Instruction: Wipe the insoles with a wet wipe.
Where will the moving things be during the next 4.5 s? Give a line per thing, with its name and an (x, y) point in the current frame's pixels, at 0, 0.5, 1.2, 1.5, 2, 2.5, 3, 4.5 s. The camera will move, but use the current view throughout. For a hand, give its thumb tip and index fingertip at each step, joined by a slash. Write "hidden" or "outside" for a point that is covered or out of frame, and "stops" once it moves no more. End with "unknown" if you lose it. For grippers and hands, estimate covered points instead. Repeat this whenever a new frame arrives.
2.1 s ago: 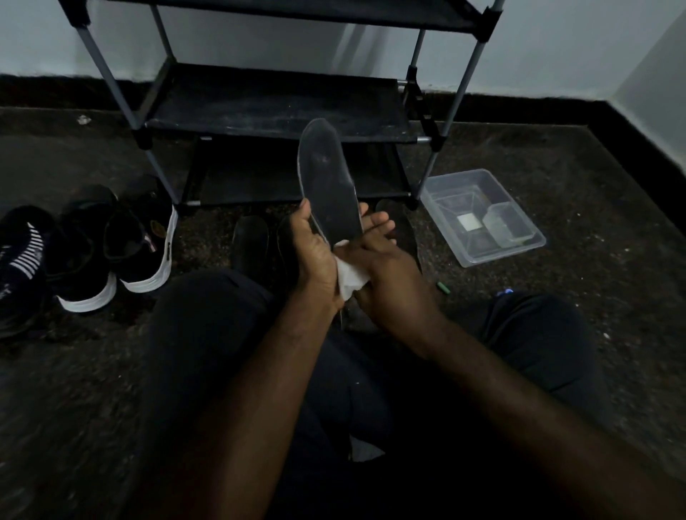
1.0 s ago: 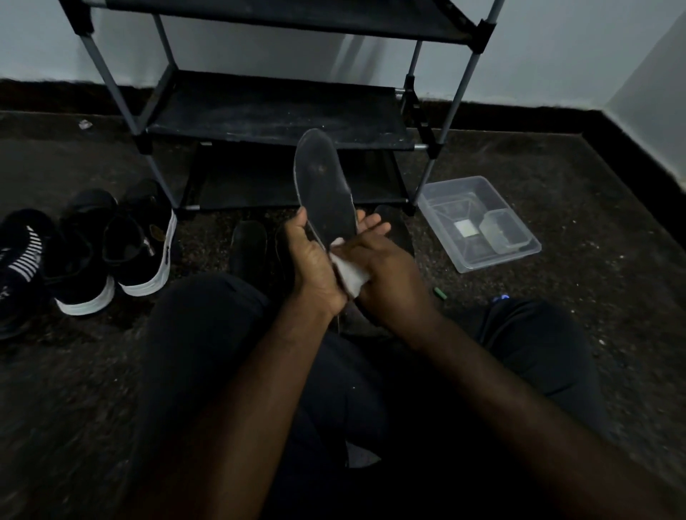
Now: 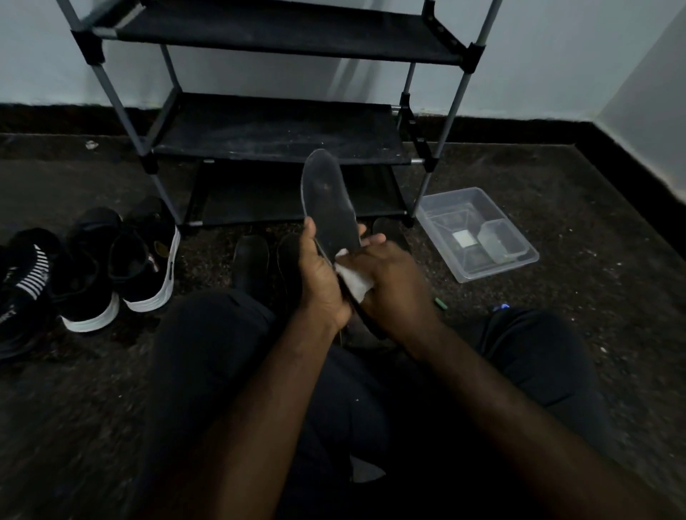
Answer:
dark grey insole: (338, 234) (344, 236) (336, 236) (342, 247) (335, 236) (347, 253) (340, 236) (338, 241)
white wet wipe: (354, 280) (366, 269) (350, 261) (362, 259) (339, 289) (369, 262) (340, 283) (353, 276)
right hand: (346, 269)/(336, 264) (362, 262)/(352, 257) (348, 269)/(343, 255) (359, 264)/(354, 255) (344, 276)/(333, 261) (369, 260)/(359, 251) (342, 274)/(329, 264) (353, 268)/(339, 260)

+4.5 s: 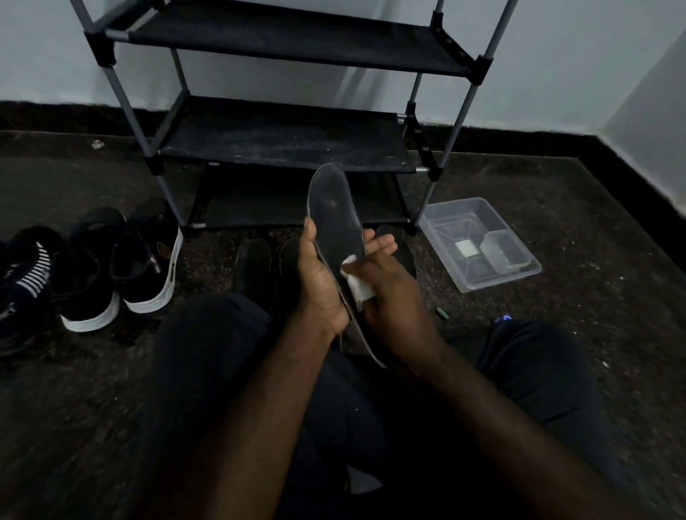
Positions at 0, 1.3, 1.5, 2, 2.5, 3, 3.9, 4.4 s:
dark grey insole: (342, 248) (348, 240) (352, 264) (346, 249) (347, 236) (345, 231) (335, 235) (339, 241)
white wet wipe: (357, 284) (339, 262) (364, 248) (358, 243) (343, 256) (341, 249) (344, 252) (331, 262)
left hand: (315, 220)/(379, 238) (323, 224)/(377, 238) (328, 226)/(378, 239) (329, 227)/(379, 235) (327, 225)/(375, 241) (321, 229)/(372, 237) (317, 220)/(366, 234) (309, 225)/(368, 234)
right hand: (357, 276)/(343, 267) (346, 279)/(338, 267) (364, 257)/(358, 252) (361, 249)/(352, 255) (345, 263)/(335, 260) (344, 262)/(336, 255) (344, 254)/(339, 253) (334, 273)/(326, 270)

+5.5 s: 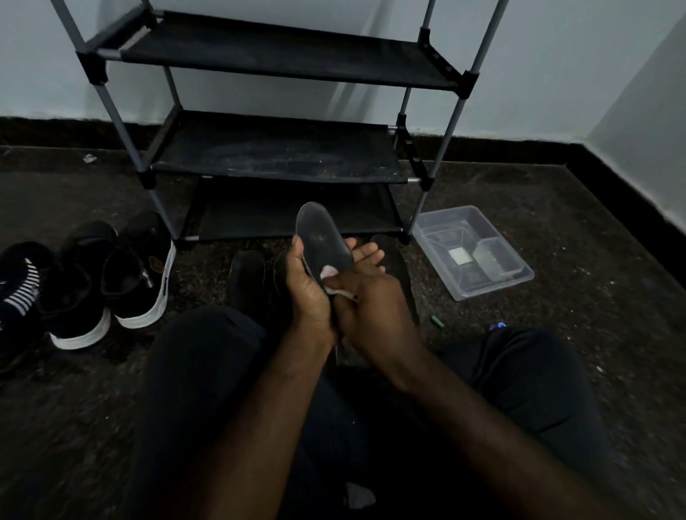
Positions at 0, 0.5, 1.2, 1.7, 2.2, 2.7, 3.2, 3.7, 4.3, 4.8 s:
dark grey insole: (330, 254) (329, 258) (329, 256) (333, 260) (329, 255) (341, 285) (345, 289) (333, 251) (343, 286) (332, 252)
white wet wipe: (329, 274) (325, 280) (329, 276) (328, 281) (329, 276) (347, 263) (350, 264) (326, 271) (343, 258) (328, 276)
left hand: (302, 235)/(360, 244) (301, 236)/(361, 244) (303, 234)/(361, 243) (306, 235)/(364, 248) (302, 235)/(358, 246) (316, 236)/(362, 250) (319, 237)/(363, 249) (311, 237)/(360, 247) (316, 240)/(364, 248) (307, 238)/(359, 248)
right hand: (332, 278)/(324, 281) (326, 288)/(318, 288) (331, 280)/(323, 281) (329, 289)/(317, 291) (335, 281)/(325, 279) (353, 268)/(343, 267) (351, 262)/(342, 268) (332, 282)/(324, 280) (347, 261)/(339, 264) (328, 284)/(318, 283)

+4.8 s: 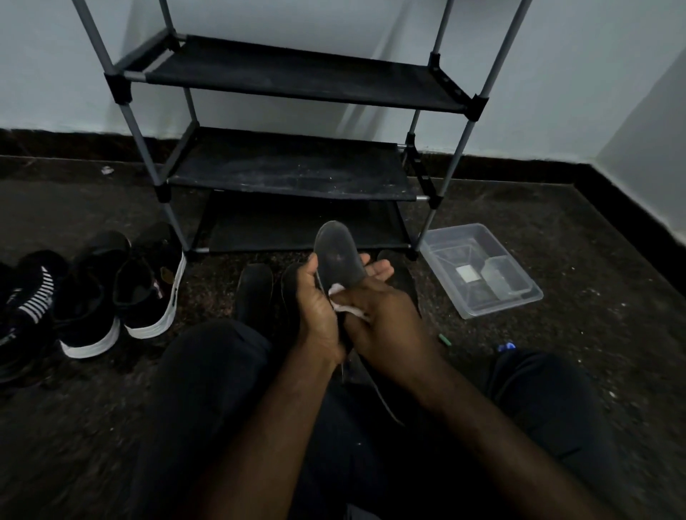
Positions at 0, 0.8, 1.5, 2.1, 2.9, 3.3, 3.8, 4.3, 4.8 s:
dark grey insole: (342, 269) (345, 265) (339, 266) (344, 299) (347, 297) (336, 263) (335, 264) (345, 303) (352, 305)
white wet wipe: (338, 294) (346, 282) (332, 287) (357, 295) (352, 271) (336, 282) (325, 285) (348, 277) (359, 278)
left hand: (318, 255)/(368, 265) (323, 255)/(371, 265) (315, 254)/(366, 262) (315, 254)/(368, 262) (323, 257)/(367, 255) (317, 247)/(362, 252) (312, 251)/(361, 257) (322, 251)/(365, 261) (330, 252)/(368, 264)
right hand: (338, 302)/(328, 300) (349, 284)/(340, 282) (348, 305)/(331, 285) (358, 298)/(349, 297) (354, 277)/(346, 274) (339, 294)/(328, 283) (328, 297)/(314, 294) (350, 281)/(341, 278) (362, 278)/(351, 280)

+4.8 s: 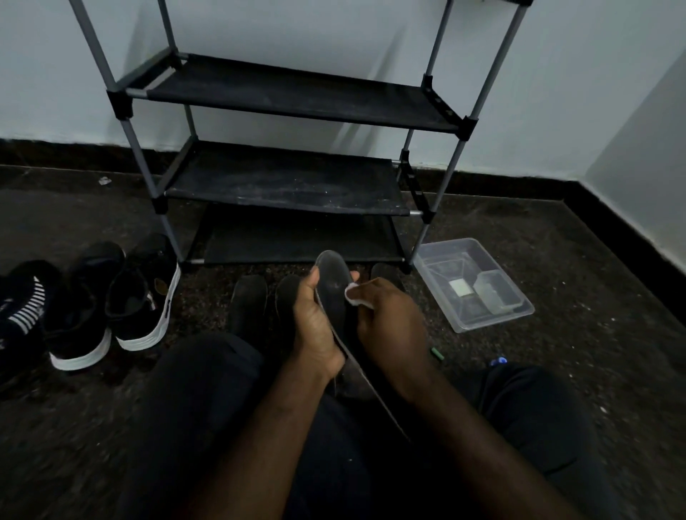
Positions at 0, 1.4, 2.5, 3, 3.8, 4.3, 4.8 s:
dark grey insole: (345, 318) (330, 283) (330, 277) (328, 274) (336, 314) (345, 322) (331, 276)
white wet wipe: (352, 292) (327, 303) (320, 297) (318, 294) (334, 288) (347, 285) (330, 292)
left hand: (323, 266)/(361, 278) (313, 272)/(358, 278) (309, 267)/(358, 275) (311, 267)/(357, 275) stops
right hand: (355, 292)/(344, 293) (328, 312)/(316, 314) (325, 305)/(311, 301) (328, 300)/(313, 296) (336, 292)/(327, 290) (349, 284)/(341, 284) (334, 295)/(323, 295)

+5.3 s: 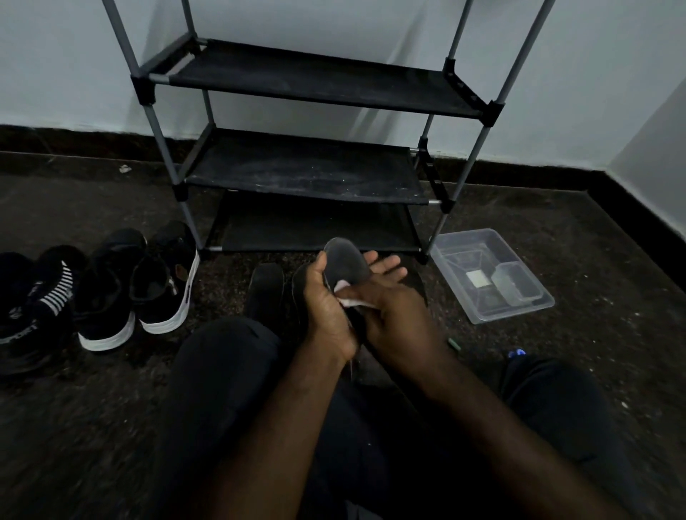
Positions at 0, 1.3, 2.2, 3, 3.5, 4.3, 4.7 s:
dark grey insole: (347, 268) (363, 305) (350, 264) (354, 268) (357, 301) (364, 311) (382, 329)
white wet wipe: (343, 289) (366, 267) (351, 281) (351, 286) (359, 276) (362, 272) (399, 260)
right hand: (348, 300)/(334, 292) (367, 276)/(358, 270) (351, 288)/(338, 287) (351, 291)/(340, 295) (360, 282)/(352, 285) (363, 280)/(357, 279) (403, 259)/(389, 249)

